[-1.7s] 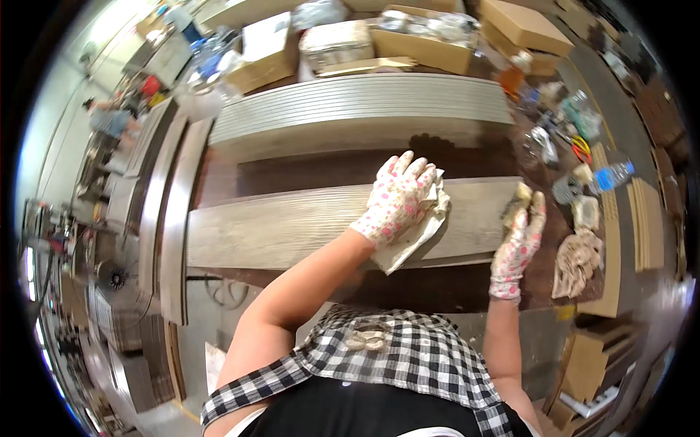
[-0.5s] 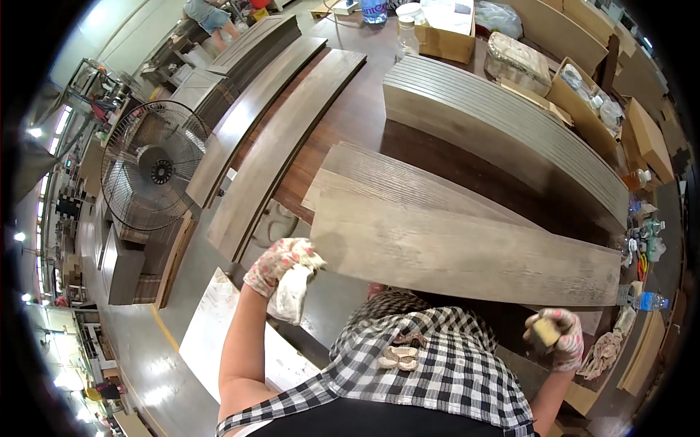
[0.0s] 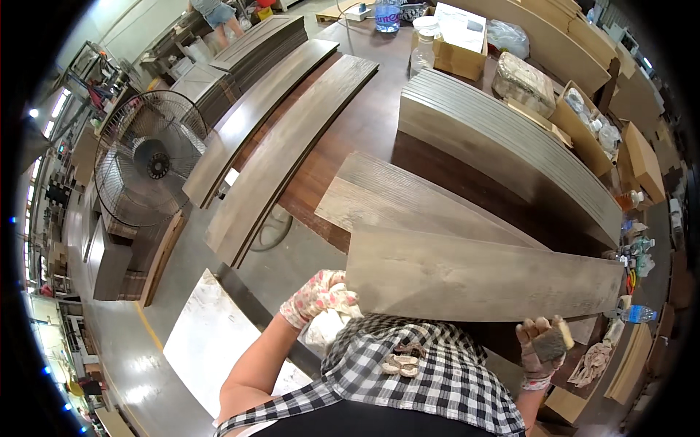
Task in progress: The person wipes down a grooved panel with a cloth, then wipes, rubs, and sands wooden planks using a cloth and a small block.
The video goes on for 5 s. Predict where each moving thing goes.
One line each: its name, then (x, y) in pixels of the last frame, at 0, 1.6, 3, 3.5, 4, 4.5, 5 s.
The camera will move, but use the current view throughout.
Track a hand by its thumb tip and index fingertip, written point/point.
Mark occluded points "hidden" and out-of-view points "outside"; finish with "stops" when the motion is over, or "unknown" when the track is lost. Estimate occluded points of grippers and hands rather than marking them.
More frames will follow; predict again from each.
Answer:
white wiping cloth: (327, 326) (234, 305) (291, 158) (301, 204) (303, 199) (312, 201) (276, 180)
small sanding block: (553, 340) (351, 143) (483, 205) (569, 250) (625, 322) (598, 284) (598, 284)
gray-brown wooden plank: (481, 281) (280, 153) (310, 107) stops
gray-brown wooden plank: (437, 216) (437, 216) (437, 216) (437, 216) (493, 292) (503, 278) (523, 258)
left hand: (353, 298)/(356, 291) (220, 276)/(224, 277) (290, 123)/(287, 120) (315, 158)/(313, 147) (325, 159)/(324, 152) (327, 158)/(328, 152) (281, 128)/(284, 120)
right hand: (558, 351)/(547, 321) (347, 148)/(346, 135) (487, 212)/(500, 187) (570, 262)/(574, 247) (621, 322)/(618, 318) (618, 300)/(614, 296) (645, 305)/(641, 292)

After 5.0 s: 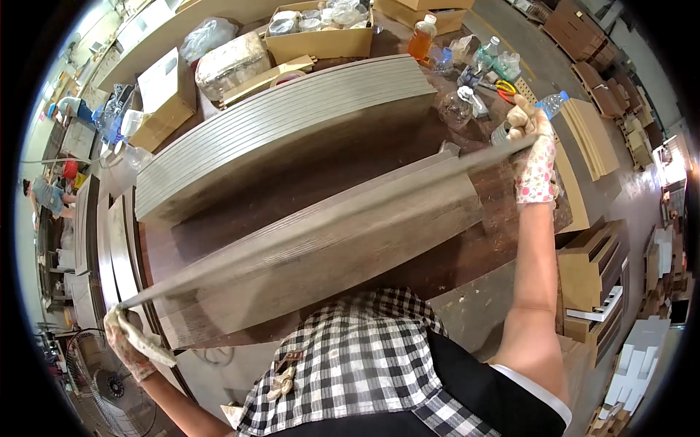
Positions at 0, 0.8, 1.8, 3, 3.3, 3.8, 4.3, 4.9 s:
white wiping cloth: (147, 342) (160, 362) (212, 313) (236, 317) (246, 309) (248, 308) (240, 316) (233, 317)
small sanding block: (450, 149) (450, 149) (400, 150) (216, 236) (187, 316) (184, 305) (192, 255) (297, 209)
gray-brown wooden plank: (326, 224) (321, 243) stops
left hand: (117, 314)/(116, 305) (129, 357)/(120, 351) (190, 289)/(174, 274) (258, 315)/(243, 291) (267, 314)/(253, 287) (270, 313)/(256, 285) (263, 319)/(250, 294) (233, 309)/(230, 298)
right hand: (535, 109)/(516, 102) (463, 156)/(458, 139) (408, 158)/(404, 130) (198, 253)/(193, 221) (173, 329)/(159, 325) (171, 316)/(159, 314) (180, 270)/(170, 257) (290, 215)/(290, 194)

